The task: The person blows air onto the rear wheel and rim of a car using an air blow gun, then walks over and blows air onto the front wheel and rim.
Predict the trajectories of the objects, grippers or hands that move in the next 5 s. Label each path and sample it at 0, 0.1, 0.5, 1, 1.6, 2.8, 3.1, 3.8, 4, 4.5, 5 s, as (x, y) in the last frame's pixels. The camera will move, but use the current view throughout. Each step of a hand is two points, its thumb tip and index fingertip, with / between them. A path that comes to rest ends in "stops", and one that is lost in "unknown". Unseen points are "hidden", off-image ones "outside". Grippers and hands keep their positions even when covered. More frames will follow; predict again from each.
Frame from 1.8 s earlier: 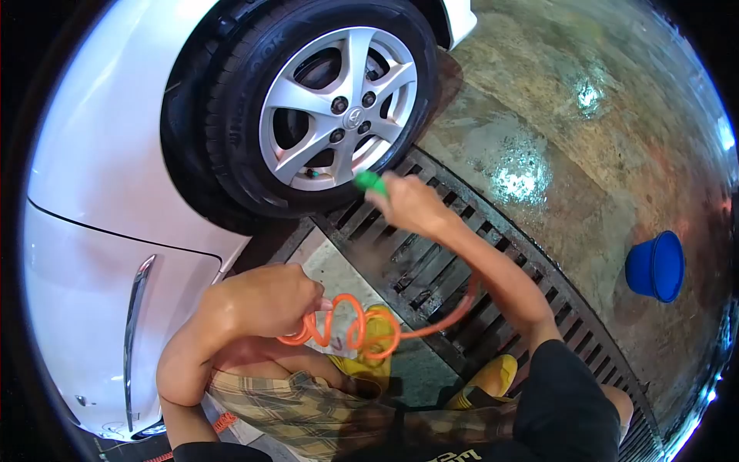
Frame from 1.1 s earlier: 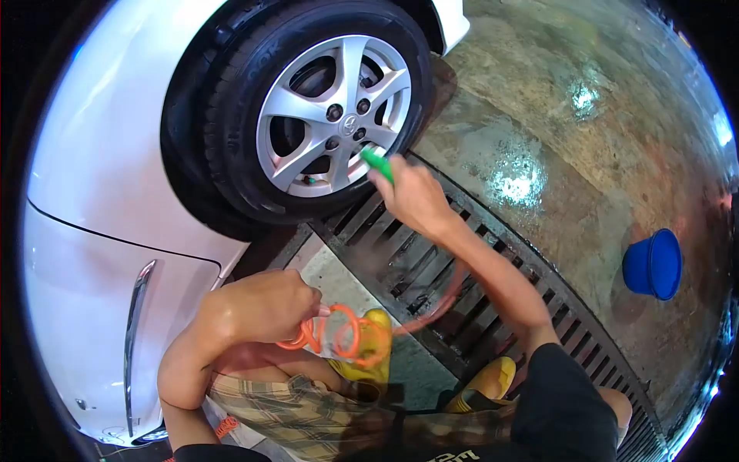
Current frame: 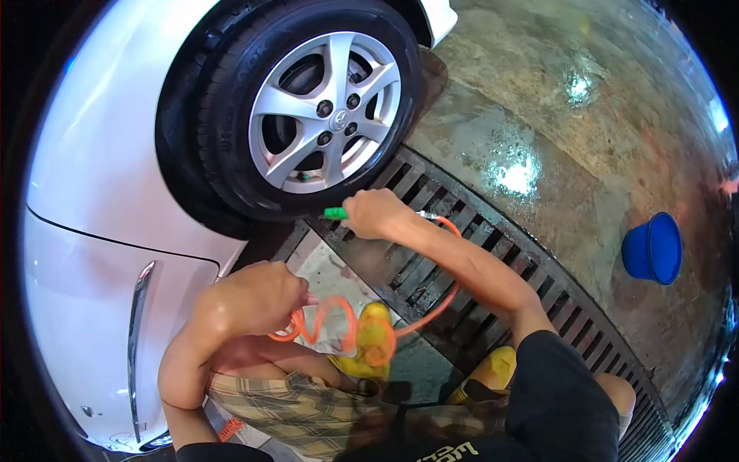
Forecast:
green air blow gun: (339, 214) (334, 185) (297, 218) (285, 213) (295, 200) (409, 146) (428, 133) (417, 136) (414, 140) (376, 169) (342, 174)
orange coiled air hose: (337, 323) (337, 331) (338, 326) (339, 329) (330, 324) (340, 300) (345, 305) (341, 301) (342, 303) (341, 313) (338, 317)
right hand: (340, 223)/(354, 209) (333, 198)/(353, 193) (302, 226)/(321, 213) (293, 224)/(311, 211) (306, 217)/(322, 203) (409, 147)/(422, 143) (423, 142)/(439, 143) (412, 143)/(425, 143) (412, 148)/(424, 147) (376, 179)/(391, 174) (344, 187)/(359, 179)

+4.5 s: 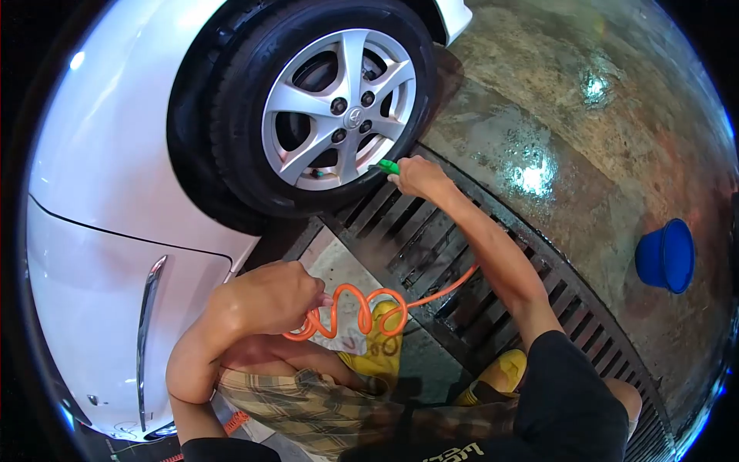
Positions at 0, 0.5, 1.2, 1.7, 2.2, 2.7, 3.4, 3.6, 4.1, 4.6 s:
green air blow gun: (390, 167) (356, 172) (373, 166) (391, 158) (371, 176) (346, 174) (349, 188) (341, 192) (338, 195) (336, 185)
left hand: (309, 315)/(305, 303) (305, 314)/(305, 302) (309, 313)/(304, 302) (306, 311)/(302, 302) (311, 310)/(304, 304) (320, 311)/(304, 304) (305, 326)/(303, 305) (304, 330)/(302, 307) (314, 312)/(307, 304) (318, 308)/(308, 302)
right hand: (391, 177)/(405, 173) (358, 185)/(373, 177) (388, 177)/(387, 171) (397, 172)/(404, 162) (376, 190)/(389, 177) (350, 189)/(364, 178) (353, 196)/(363, 183) (347, 200)/(359, 187) (346, 206)/(357, 190) (337, 192)/(343, 176)

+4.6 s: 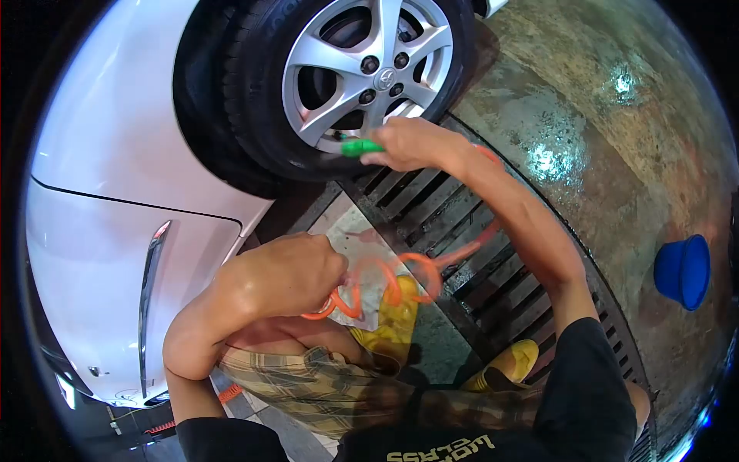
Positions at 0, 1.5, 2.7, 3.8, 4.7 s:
green air blow gun: (363, 148) (326, 134) (270, 107) (378, 66) (425, 47)
orange coiled air hose: (373, 284) (381, 296) (367, 281) (371, 278) (377, 261)
left hand: (337, 285)/(325, 277) (333, 290)/(330, 276) (332, 284)/(326, 276) (331, 277)/(326, 269) (325, 271)/(339, 260)
right hand: (363, 155)/(371, 139) (331, 147)/(345, 131) (296, 115)/(308, 112) (370, 85)/(393, 80) (426, 48)/(438, 58)

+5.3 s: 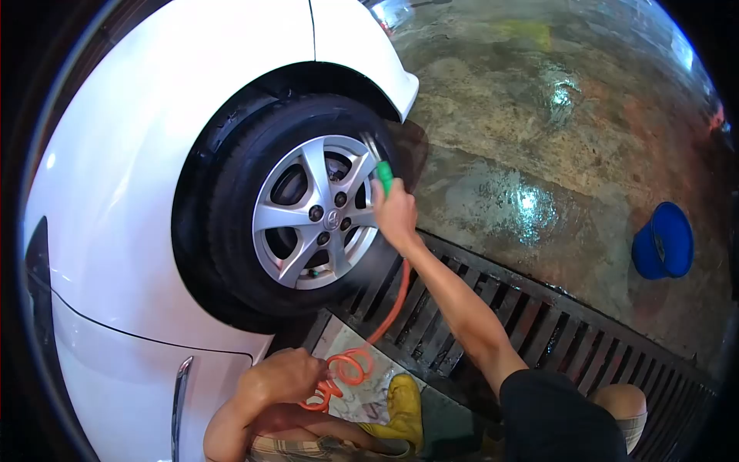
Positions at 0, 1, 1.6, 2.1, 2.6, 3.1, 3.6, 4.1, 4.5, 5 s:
green air blow gun: (385, 176) (396, 185) (393, 174) (401, 181) (398, 197) (401, 214) (394, 248) (381, 245) (381, 252) (368, 281)
orange coiled air hose: (344, 370) (352, 377) (353, 371) (351, 373) (355, 369) (358, 376) (356, 377) (354, 382) stops
left hand: (313, 383)/(317, 377) (316, 387)/(318, 380) (320, 387)/(313, 383) (324, 381)/(314, 380) (322, 383)/(315, 378) (321, 388)/(314, 382) (322, 389)/(313, 384) (319, 387)/(313, 385) (320, 389)/(313, 385) (327, 389)/(313, 387)
right hand: (375, 183)/(390, 190) (408, 192)/(413, 191) (406, 182)/(411, 184) (410, 191)/(419, 186) (412, 208)/(415, 209) (407, 223)/(415, 219) (401, 259)/(410, 250) (384, 256)/(395, 247) (381, 264)/(394, 253) (370, 289)/(380, 277)

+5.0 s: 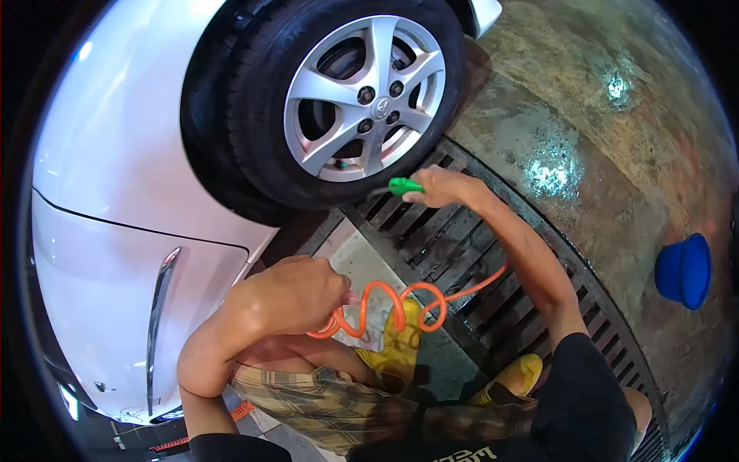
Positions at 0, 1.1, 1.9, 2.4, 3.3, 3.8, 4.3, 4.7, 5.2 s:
green air blow gun: (404, 186) (347, 193) (311, 177) (294, 162) (288, 93) (297, 41) (408, 3) (464, 63) (474, 59)
orange coiled air hose: (380, 307) (383, 318) (379, 305) (373, 313) (357, 300) (356, 282) (337, 259) (339, 255) (342, 247)
left hand: (345, 306)/(326, 300) (340, 307)/(327, 297) (345, 303)/(326, 295) (329, 307)/(324, 298) (325, 299)/(320, 291) (339, 273)/(323, 270) (329, 256)/(310, 259) (302, 267)/(303, 265) (318, 256)/(315, 252)
right hand: (406, 196)/(418, 186) (351, 207)/(359, 191) (319, 183)/(329, 160) (311, 178)/(320, 167) (304, 108)/(328, 97) (303, 57)/(335, 51) (397, 13)/(415, 22) (445, 71)/(460, 81) (468, 65)/(484, 77)

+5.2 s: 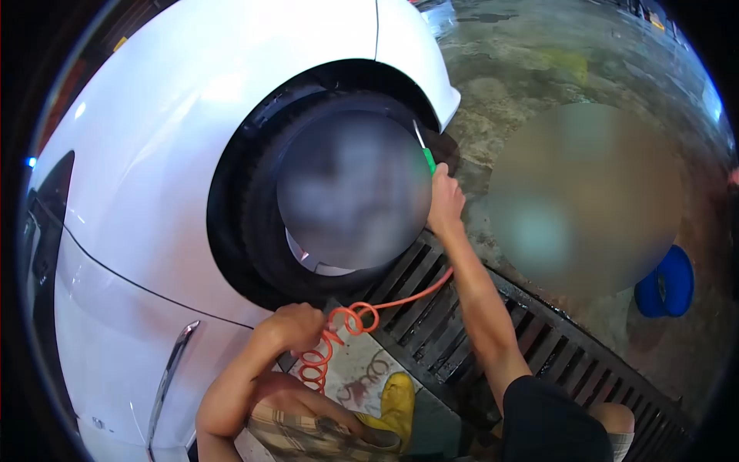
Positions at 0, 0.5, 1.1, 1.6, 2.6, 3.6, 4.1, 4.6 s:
green air blow gun: (431, 162) (458, 178) (476, 184) (610, 139) outside outside outside (297, 18)
orange coiled air hose: (335, 328) (354, 318) (378, 303) (449, 327) (552, 85) (448, 34) (380, 46) (334, 69)
left hand: (316, 335)/(314, 333) (343, 298)/(348, 302) (351, 306)/(347, 314) (410, 331)/(407, 343) (548, 84)/(545, 88) (449, 28)/(448, 30) (380, 43)/(380, 43) (334, 67)/(334, 68)
right hand: (426, 169)/(441, 176) (448, 184)/(456, 172) (467, 187)/(477, 196) (599, 133)/(612, 163) outside outside outside (297, 19)/(300, 21)

